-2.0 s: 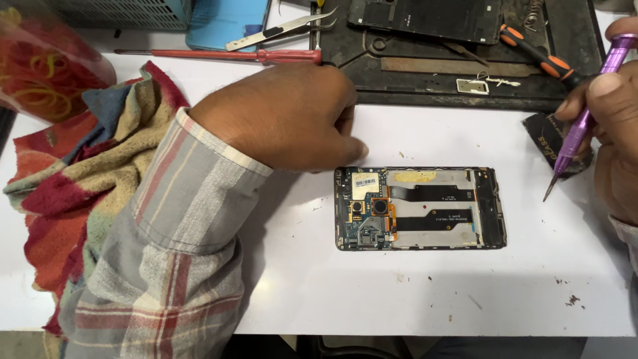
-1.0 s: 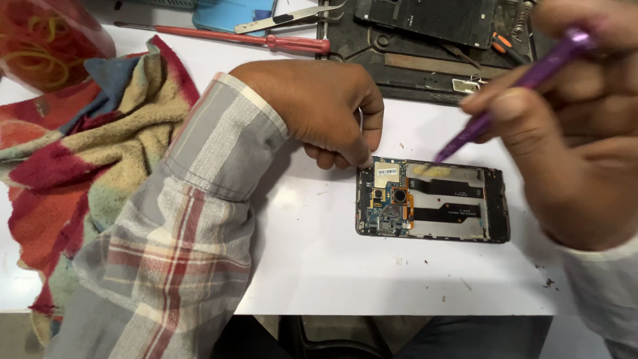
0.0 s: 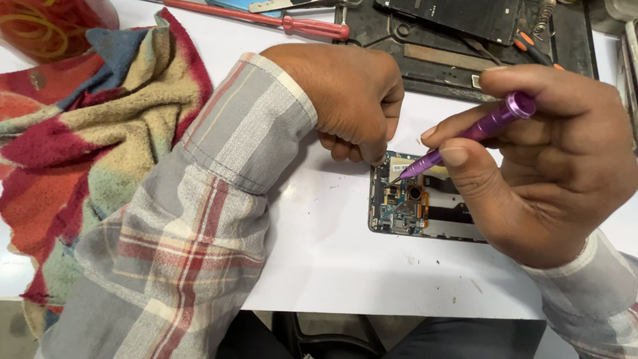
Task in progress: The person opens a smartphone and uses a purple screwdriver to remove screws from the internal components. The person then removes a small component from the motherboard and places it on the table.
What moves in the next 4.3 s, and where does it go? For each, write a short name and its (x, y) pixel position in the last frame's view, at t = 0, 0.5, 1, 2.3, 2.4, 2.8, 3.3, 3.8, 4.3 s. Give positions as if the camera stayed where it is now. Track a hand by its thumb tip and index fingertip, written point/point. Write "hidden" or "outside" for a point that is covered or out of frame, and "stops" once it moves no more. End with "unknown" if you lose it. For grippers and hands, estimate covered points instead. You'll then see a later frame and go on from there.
purple precision screwdriver: (463, 141) (451, 148) (456, 142) (514, 134) (513, 131) (533, 126) (531, 127) (540, 135) (531, 134)
opened smartphone with exposed motherboard: (446, 199) (437, 200) (441, 197) (484, 201) (486, 201) (509, 200) (506, 200) (521, 201) (521, 202)
left hand: (376, 161)/(367, 144) (366, 161)/(356, 147) (370, 164)/(366, 143) (452, 189)/(452, 175) (450, 188)/(448, 170) (470, 188)/(467, 167) (464, 187)/(465, 169) (418, 154)/(420, 131) (407, 161)/(400, 144)
right hand: (451, 141)/(512, 81) (434, 155)/(487, 108) (446, 148)/(469, 78) (508, 128)/(526, 89) (532, 130)/(521, 100) (556, 123)/(549, 94) (563, 122)/(538, 92) (595, 130)/(550, 102) (590, 123)/(556, 98)

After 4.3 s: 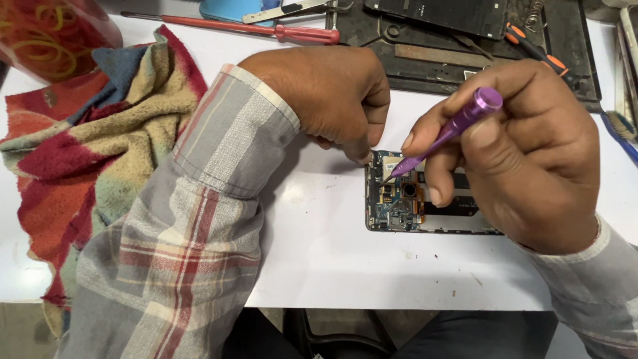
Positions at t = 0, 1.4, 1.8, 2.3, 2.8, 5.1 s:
purple precision screwdriver: (445, 136) (427, 183) (429, 201) (435, 220) (436, 207) (431, 197)
right hand: (482, 125)/(464, 105) (453, 173)/(444, 150) (434, 212)/(447, 168) (441, 233)/(417, 214) (439, 228)/(457, 181) (468, 220)/(439, 177)

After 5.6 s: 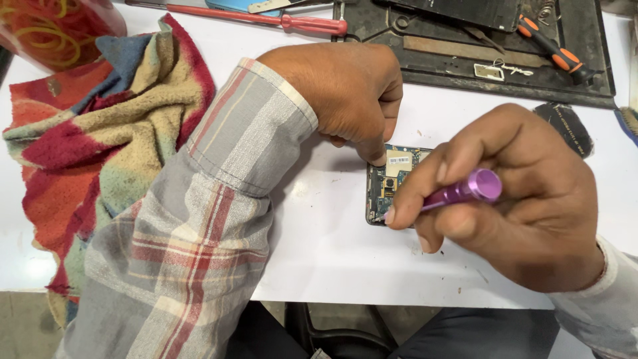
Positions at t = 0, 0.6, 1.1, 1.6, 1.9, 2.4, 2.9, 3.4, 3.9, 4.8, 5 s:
purple precision screwdriver: (443, 197) (512, 155) (493, 174) (483, 182) (483, 184) (480, 201) (484, 191) (478, 198) (477, 201) (477, 191) (475, 187)
right hand: (459, 210)/(440, 169) (568, 148)/(529, 117) (529, 165)/(510, 140) (511, 179)/(492, 155) (505, 182)/(494, 158) (486, 205)/(475, 183) (487, 201)/(496, 162) (499, 208)/(480, 169) (499, 222)/(477, 171) (489, 195)/(471, 173) (510, 191)/(459, 168)

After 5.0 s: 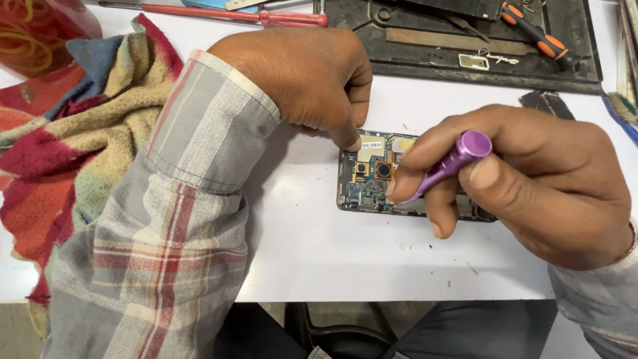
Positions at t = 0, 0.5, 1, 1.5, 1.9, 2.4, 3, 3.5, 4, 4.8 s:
purple precision screwdriver: (442, 171) (443, 167) (447, 163) (451, 166) (458, 153) (522, 86) (546, 50) (567, 58) (577, 52) (495, 132)
opened smartphone with exposed motherboard: (417, 175) (417, 174) (419, 173) (420, 173) (420, 173) (428, 175) (443, 176) (443, 176) (443, 176) (443, 165)
right hand: (474, 171)/(427, 152) (468, 166)/(437, 149) (460, 163)/(443, 136) (454, 179)/(449, 132) (479, 148)/(461, 127) (589, 67)/(561, 57) outside/(594, 39) outside/(613, 45) outside/(631, 28) (537, 113)/(526, 86)

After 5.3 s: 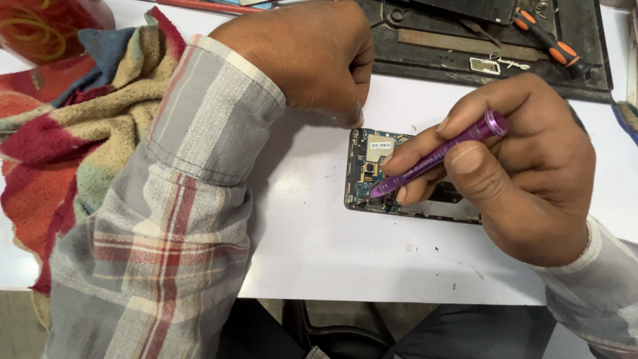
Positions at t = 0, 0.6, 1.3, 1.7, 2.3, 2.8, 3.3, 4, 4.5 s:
purple precision screwdriver: (436, 160) (454, 152) (453, 157) (529, 91) (537, 67) (510, 76) (508, 70) (502, 74) (524, 63)
opened smartphone with exposed motherboard: (424, 177) (427, 176) (426, 175) (440, 179) stops
left hand: (341, 126)/(336, 105) (348, 124)/(343, 104) (348, 123)/(343, 102) (360, 118)/(384, 106) (374, 130)/(380, 106) (386, 133)/(382, 118) (387, 131)/(384, 125) (384, 131)/(377, 134) (370, 25)/(361, 31)
right hand: (464, 148)/(461, 122) (490, 141)/(482, 115) (498, 139)/(484, 112) (618, 70)/(572, 70) (633, 56)/(581, 61) (563, 47)/(544, 50) (562, 47)/(537, 48) (552, 44)/(530, 46) (585, 26)/(557, 32)

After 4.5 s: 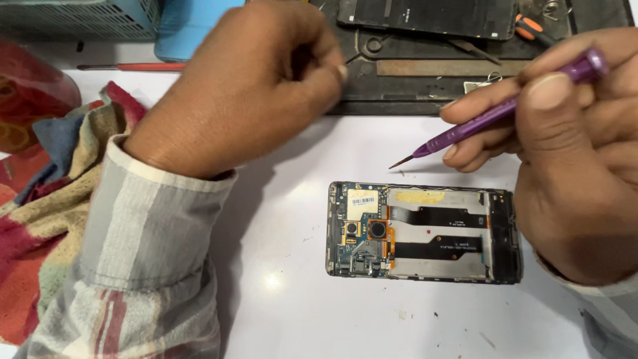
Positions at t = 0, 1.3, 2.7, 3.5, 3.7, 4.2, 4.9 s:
purple precision screwdriver: (496, 114) (497, 116) (485, 141) (449, 181) (448, 181) (449, 175) (380, 171)
left hand: (331, 82)/(324, 86) (325, 93)/(318, 93) (331, 176)/(336, 165) (332, 179)/(339, 162) (334, 177)/(339, 160) (333, 171)/(340, 157) (325, 173)/(330, 155)
right hand: (554, 79)/(533, 75) (565, 82)/(534, 83) (551, 116)/(523, 103) (498, 168)/(500, 136) (497, 167)/(500, 134) (498, 160)/(491, 130) (403, 183)/(399, 139)

